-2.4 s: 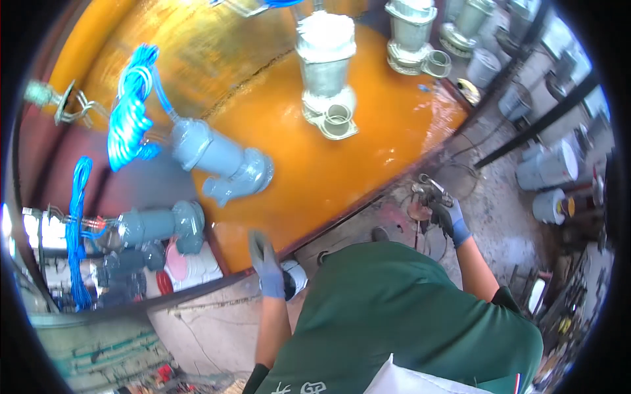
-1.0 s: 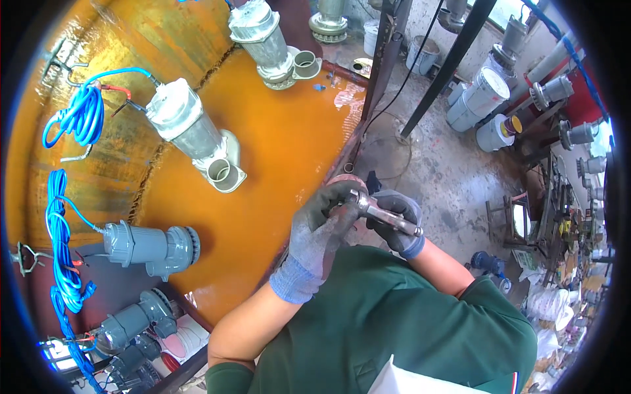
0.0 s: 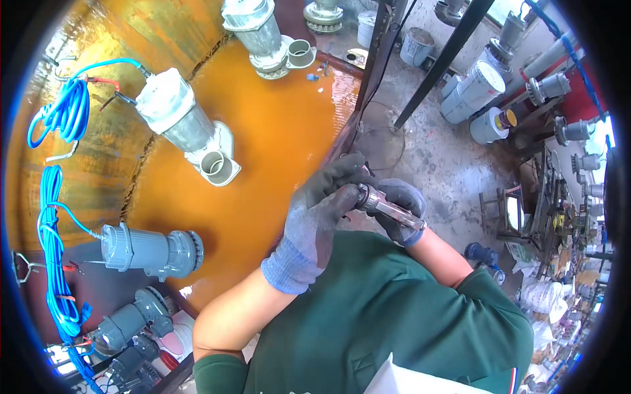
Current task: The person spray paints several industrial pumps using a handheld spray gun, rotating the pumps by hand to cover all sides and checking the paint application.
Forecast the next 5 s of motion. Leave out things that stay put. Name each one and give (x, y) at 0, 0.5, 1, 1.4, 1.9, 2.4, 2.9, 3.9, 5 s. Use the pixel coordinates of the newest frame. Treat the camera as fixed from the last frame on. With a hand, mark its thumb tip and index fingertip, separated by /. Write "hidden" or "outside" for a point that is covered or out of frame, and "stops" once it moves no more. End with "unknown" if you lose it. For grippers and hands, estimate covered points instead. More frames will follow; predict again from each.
metal paint spray gun: (383, 206) (375, 217) (394, 211) (368, 210) (346, 202) (312, 185) (291, 185) (299, 158) (298, 170)
submersible pump with elbow outlet: (187, 125) (187, 125) (187, 125) (187, 125) (187, 125) (186, 129) (187, 133) (173, 144) (172, 130)
bundled blue power cable: (64, 111) (64, 111) (64, 111) (64, 111) (64, 111) (60, 124) (78, 69) (59, 91) (27, 128)
left hand: (347, 185)/(356, 162) (331, 172)/(343, 157) (357, 197)/(349, 160) (326, 189)/(339, 167) (270, 177)/(253, 152) (215, 195)/(201, 174) (152, 102)/(147, 98) (108, 160)/(102, 157) (115, 109)/(111, 113)
right hand: (369, 210)/(370, 194) (366, 220)/(370, 203) (370, 218)/(369, 198) (364, 215)/(361, 196) (350, 213)/(349, 193) (308, 200)/(315, 193) (295, 195)/(301, 192) (303, 174)/(308, 169) (302, 179)/(301, 177)

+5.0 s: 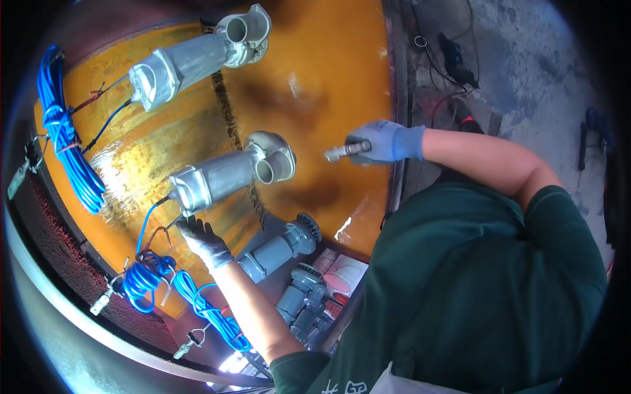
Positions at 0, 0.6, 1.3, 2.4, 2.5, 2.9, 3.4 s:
metal paint spray gun: (347, 151) (334, 135) (338, 137) (383, 135) (377, 149) (390, 130) (383, 118)
submersible pump with elbow outlet: (229, 175) (234, 183) (243, 193) (217, 198) (213, 200) (222, 195) (228, 199)
bundled blue power cable: (145, 278) (148, 260) (135, 253) (119, 283) (118, 286) (122, 285) (126, 284)
left hand: (178, 226)/(180, 217) (189, 221)/(185, 211) (195, 256)/(197, 242) (208, 207)/(194, 198) (206, 209)/(191, 199) (210, 196)/(198, 192) (216, 197)/(200, 192)
right hand: (355, 161)/(357, 153) (340, 145)/(345, 136) (349, 143)/(352, 130) (380, 140)/(376, 143) (380, 152)/(377, 150) (394, 133)/(390, 138) (388, 126)/(390, 124)

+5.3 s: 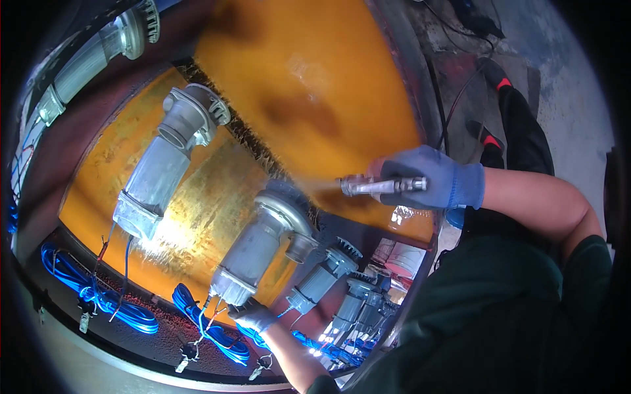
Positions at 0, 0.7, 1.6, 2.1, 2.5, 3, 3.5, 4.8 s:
metal paint spray gun: (381, 186) (375, 221) (382, 255) (338, 219) (287, 269) (291, 317) (279, 313) (321, 321)
submersible pump with elbow outlet: (256, 246) (263, 248) (269, 250) (263, 237) (264, 232) (260, 239) (252, 340) (244, 268)
bundled blue power cable: (207, 325) (195, 317) (196, 334) (200, 330) (217, 301) (210, 275) (226, 351) (197, 311)
left hand: (228, 307)/(226, 293) (246, 296)/(236, 288) (250, 282)/(241, 277) (236, 286)/(230, 276) (239, 274)/(236, 268) (232, 270)/(226, 267) (234, 367)/(225, 359) (234, 329)/(226, 327)
right hand: (389, 213)/(392, 195) (384, 230)/(389, 211) (403, 256)/(390, 238) (347, 241)/(356, 213) (306, 287)/(301, 270) (288, 325)/(287, 314) (297, 323)/(291, 312) (336, 331)/(335, 320)

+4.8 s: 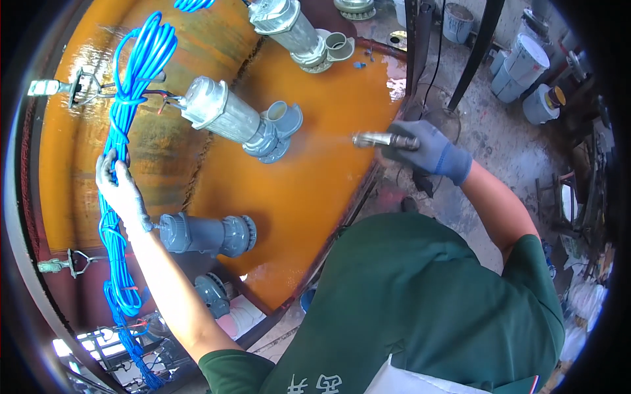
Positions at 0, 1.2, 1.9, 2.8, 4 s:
metal paint spray gun: (385, 141) (353, 148) (334, 141) (231, 160) (361, 153)
submersible pump with elbow outlet: (237, 120) (247, 117) (250, 116) (200, 158) (236, 133)
bundled blue power cable: (131, 94) (120, 124) (120, 121) (115, 149) (118, 133)
left hand: (118, 161)/(108, 152) (112, 178)/(97, 168) (122, 170)/(102, 168) (146, 157)/(124, 144) (110, 171)/(95, 169)
right hand: (388, 153)/(393, 145) (359, 164)/(363, 151) (340, 154)/(345, 139) (248, 169)/(238, 154) (364, 161)/(367, 156)

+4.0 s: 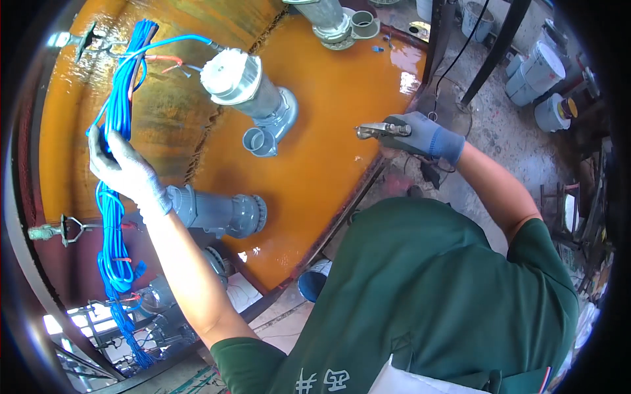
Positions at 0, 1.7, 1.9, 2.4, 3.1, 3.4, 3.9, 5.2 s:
metal paint spray gun: (383, 131) (365, 88) (368, 89) (372, 119) (363, 82) (349, 113) (268, 55) (295, 66)
submersible pump with elbow outlet: (254, 97) (251, 105) (269, 95) (283, 86) (269, 86) (259, 94) (241, 98) (252, 85)
bundled blue power cable: (125, 89) (138, 48) (164, 17) outside (161, 40) (154, 50) (149, 54) (127, 84)
left hand: (111, 129)/(96, 127) (100, 127)/(79, 123) (136, 61)/(97, 51) outside (137, 81)/(127, 65) (139, 96)/(123, 83) (144, 99)/(134, 83) (89, 99)/(85, 89)
right hand: (386, 139)/(388, 135) (366, 103)/(373, 93) (373, 103)/(381, 96) (380, 122)/(383, 108) (365, 95)/(371, 87) (357, 115)/(360, 103) (276, 66)/(269, 60) (312, 79)/(331, 71)

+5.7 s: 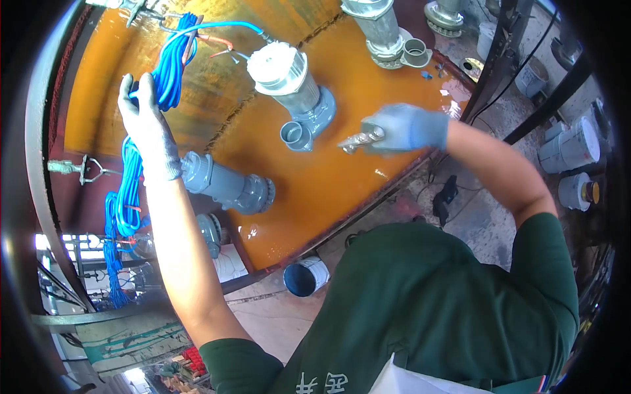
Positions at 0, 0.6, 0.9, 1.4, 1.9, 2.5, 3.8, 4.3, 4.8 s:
metal paint spray gun: (361, 140) (418, 167) (422, 161) (426, 162) (412, 168) (412, 167) (427, 167) (417, 172) (425, 151)
submersible pump with elbow outlet: (295, 91) (307, 83) (308, 88) (300, 91) (297, 89) (291, 94) (280, 103) (308, 101) (303, 105)
bundled blue power cable: (174, 64) (177, 62) (176, 61) (172, 63) (170, 65) (167, 62) (162, 43) (218, 8) (221, 5)
left hand: (146, 78)/(131, 79) (155, 79)/(143, 79) (151, 81)/(140, 80) (145, 86)/(139, 84) (142, 88)/(136, 86) (130, 94)/(125, 89) (140, 79)/(127, 76) (206, 51)/(198, 44) (215, 55)/(201, 38)
right hand: (372, 153)/(372, 143) (419, 177)/(415, 163) (423, 170)/(423, 162) (419, 176)/(420, 172) (413, 173)/(414, 169) (412, 173)/(411, 172) (426, 179)/(429, 176) (420, 178)/(422, 175) (423, 170)/(428, 159)

